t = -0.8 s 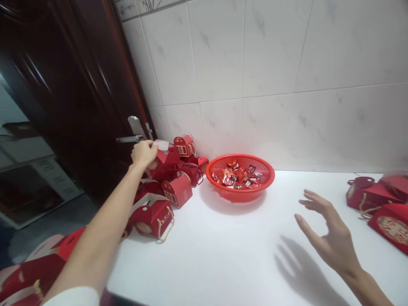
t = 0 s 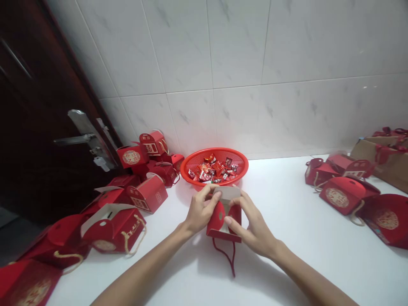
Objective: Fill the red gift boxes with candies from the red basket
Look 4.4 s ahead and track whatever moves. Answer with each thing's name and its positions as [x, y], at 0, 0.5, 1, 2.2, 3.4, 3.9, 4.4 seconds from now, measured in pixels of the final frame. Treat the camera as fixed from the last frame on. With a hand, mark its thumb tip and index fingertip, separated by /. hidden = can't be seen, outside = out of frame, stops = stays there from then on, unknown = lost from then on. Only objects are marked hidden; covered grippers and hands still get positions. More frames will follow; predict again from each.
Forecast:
dark red gift box with cord handle: [225, 219] [217, 223] stops
left hand: [221, 191]/[223, 191] [215, 199]/[218, 203] [204, 203]/[217, 197] [222, 174]/[225, 173] [209, 159]/[213, 160] [220, 153]/[221, 152] [221, 153]/[220, 156]
right hand: [227, 217]/[229, 210] [233, 216]/[234, 207] [234, 215]/[231, 206] [238, 206]/[236, 195] [236, 208]/[233, 199] [222, 156]/[226, 154] [220, 156]/[224, 155]

